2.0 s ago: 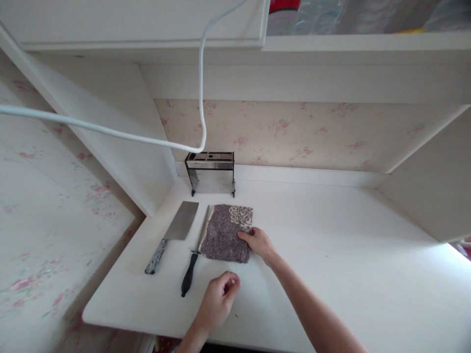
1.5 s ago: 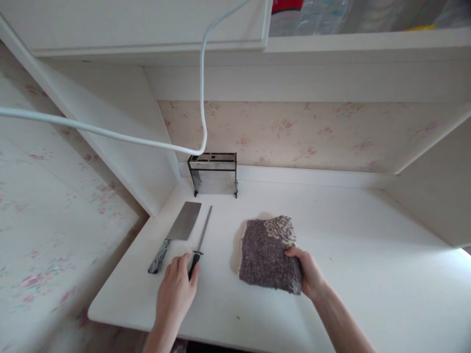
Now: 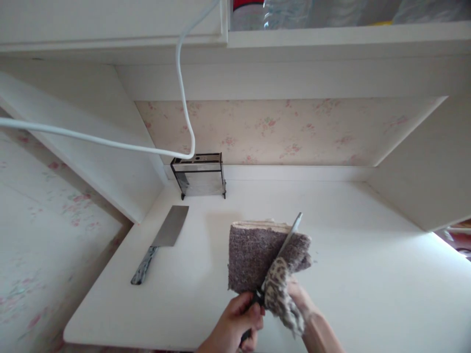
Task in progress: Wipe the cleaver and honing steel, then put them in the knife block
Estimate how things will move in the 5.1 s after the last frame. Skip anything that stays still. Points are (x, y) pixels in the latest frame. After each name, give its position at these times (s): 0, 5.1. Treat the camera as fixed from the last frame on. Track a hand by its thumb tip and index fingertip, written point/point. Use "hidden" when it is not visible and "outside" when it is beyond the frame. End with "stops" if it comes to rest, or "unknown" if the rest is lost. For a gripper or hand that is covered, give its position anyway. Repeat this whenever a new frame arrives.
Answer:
black-handled honing steel: (274, 267) (261, 264)
left hand: (257, 304)/(259, 313) (279, 303)/(275, 288)

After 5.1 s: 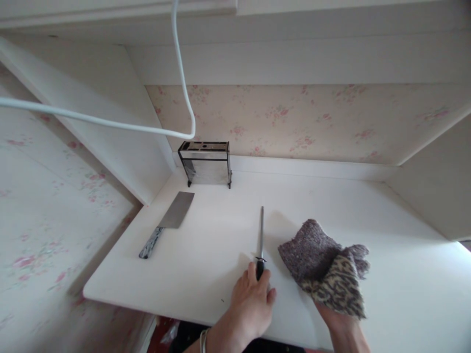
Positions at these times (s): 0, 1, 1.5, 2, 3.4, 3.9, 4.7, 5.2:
grey-brown patterned cloth: hidden hidden hidden hidden (303, 209) (289, 218) (265, 233) (301, 201)
black-handled honing steel: (261, 253) (257, 293) stops
cleaver with marbled grey handle: (172, 217) (172, 216) (178, 210) (236, 241) (238, 250) (233, 239) (238, 253) (235, 253)
left hand: (275, 291)/(273, 277) (161, 234)/(154, 238) (173, 243)/(182, 253) (231, 273)/(239, 293) (229, 303)/(223, 300) (203, 286)/(220, 281) (212, 280)/(228, 284) (203, 283)/(217, 286)

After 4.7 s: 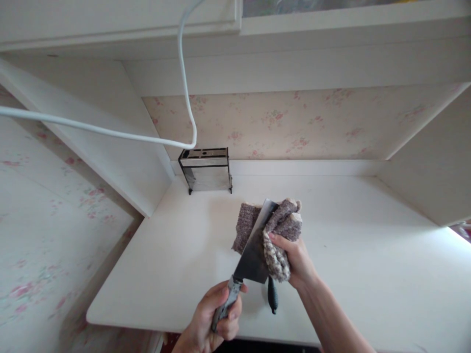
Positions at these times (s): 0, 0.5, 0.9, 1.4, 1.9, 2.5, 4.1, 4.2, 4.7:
grey-brown patterned cloth: (275, 235) (305, 201) (292, 218) (273, 242) (314, 206) (271, 243) (278, 240) (281, 242) (322, 197)
cleaver with marbled grey handle: (251, 258) (248, 258) (243, 233) (249, 256) (255, 258) (257, 239) (257, 254) (258, 256) (260, 265)
left hand: (227, 289)/(243, 291) (218, 293)/(232, 294) (233, 282)/(233, 265) (244, 302)/(249, 281) (238, 304)/(241, 288) (249, 281)/(251, 266) (237, 291)/(254, 292) (237, 293)/(253, 295) (227, 299)/(245, 305)
right hand: (269, 236)/(269, 227) (309, 200)/(305, 195) unknown

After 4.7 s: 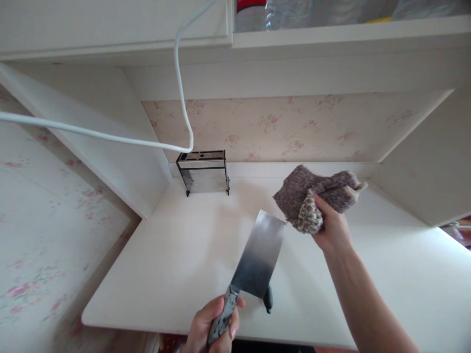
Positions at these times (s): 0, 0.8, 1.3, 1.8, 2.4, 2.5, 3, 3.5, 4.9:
grey-brown patterned cloth: (314, 198) (263, 231) (294, 201) (275, 239) (301, 206) (311, 200) (338, 238) (311, 269) (335, 242)
black-handled honing steel: (268, 297) (268, 297) (268, 297) (268, 297) (268, 297) (268, 297) (268, 297) (268, 297) (265, 261)
cleaver with marbled grey handle: (255, 265) (272, 204) (249, 250) (253, 244) (259, 266) (248, 252) (235, 237) (233, 242) (232, 248)
left hand: (222, 298)/(239, 304) (238, 279)/(243, 304) (220, 285)/(237, 290) (234, 278)/(248, 284) (226, 291)/(238, 303) (219, 283)/(230, 292) (234, 276)/(232, 270) (240, 276)/(235, 267) (235, 287)/(233, 269)
right hand: (313, 198)/(316, 190) (261, 266)/(256, 243) (300, 201)/(294, 198) (266, 247)/(261, 240) (298, 203)/(299, 199) (313, 196)/(312, 192) (338, 238)/(342, 230) (304, 295)/(291, 253) (259, 253)/(262, 254)

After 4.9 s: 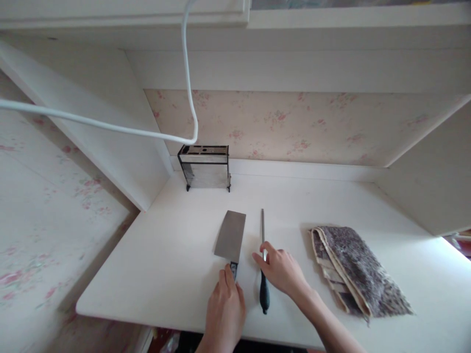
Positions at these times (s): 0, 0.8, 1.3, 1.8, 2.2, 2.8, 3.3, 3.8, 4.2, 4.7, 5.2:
black-handled honing steel: (263, 261) (263, 278) stops
cleaver with marbled grey handle: (230, 245) (233, 254) (234, 253) (234, 253) (234, 253) (234, 253) (234, 253) (234, 253) (234, 254) (234, 251) (226, 238)
steel knife block with black frame: (205, 168) (205, 168) (205, 168) (206, 167) (224, 169) (268, 183) (270, 187) stops
left hand: (232, 285)/(231, 267) (242, 287)/(236, 283) (185, 186)/(185, 188) (181, 154)/(182, 153) (198, 158)/(199, 155) (242, 172)/(239, 167) (243, 177)/(242, 172) (228, 270)/(246, 274) (229, 287)/(250, 286) (227, 287)/(246, 284) (228, 268)/(245, 253)
right hand: (257, 253)/(261, 254) (260, 262)/(263, 265) (238, 188)/(235, 180) unknown

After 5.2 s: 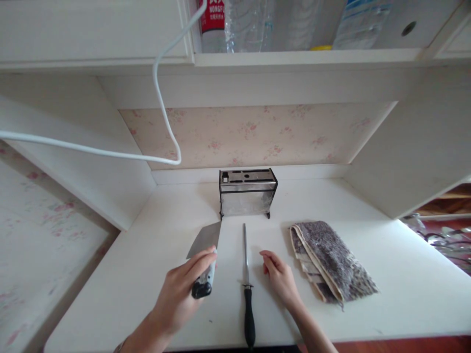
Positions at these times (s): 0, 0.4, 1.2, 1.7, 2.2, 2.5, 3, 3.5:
cleaver with marbled grey handle: (205, 247) (221, 209) (260, 146) (264, 145) (264, 144) (260, 152) (264, 167) (265, 167)
left hand: (206, 275)/(220, 258) (224, 221)/(225, 205) (276, 125)/(271, 109) (282, 124)/(281, 108) (285, 123)/(282, 109) (278, 132)/(275, 120) (273, 154)/(265, 154) (272, 168)/(261, 167)

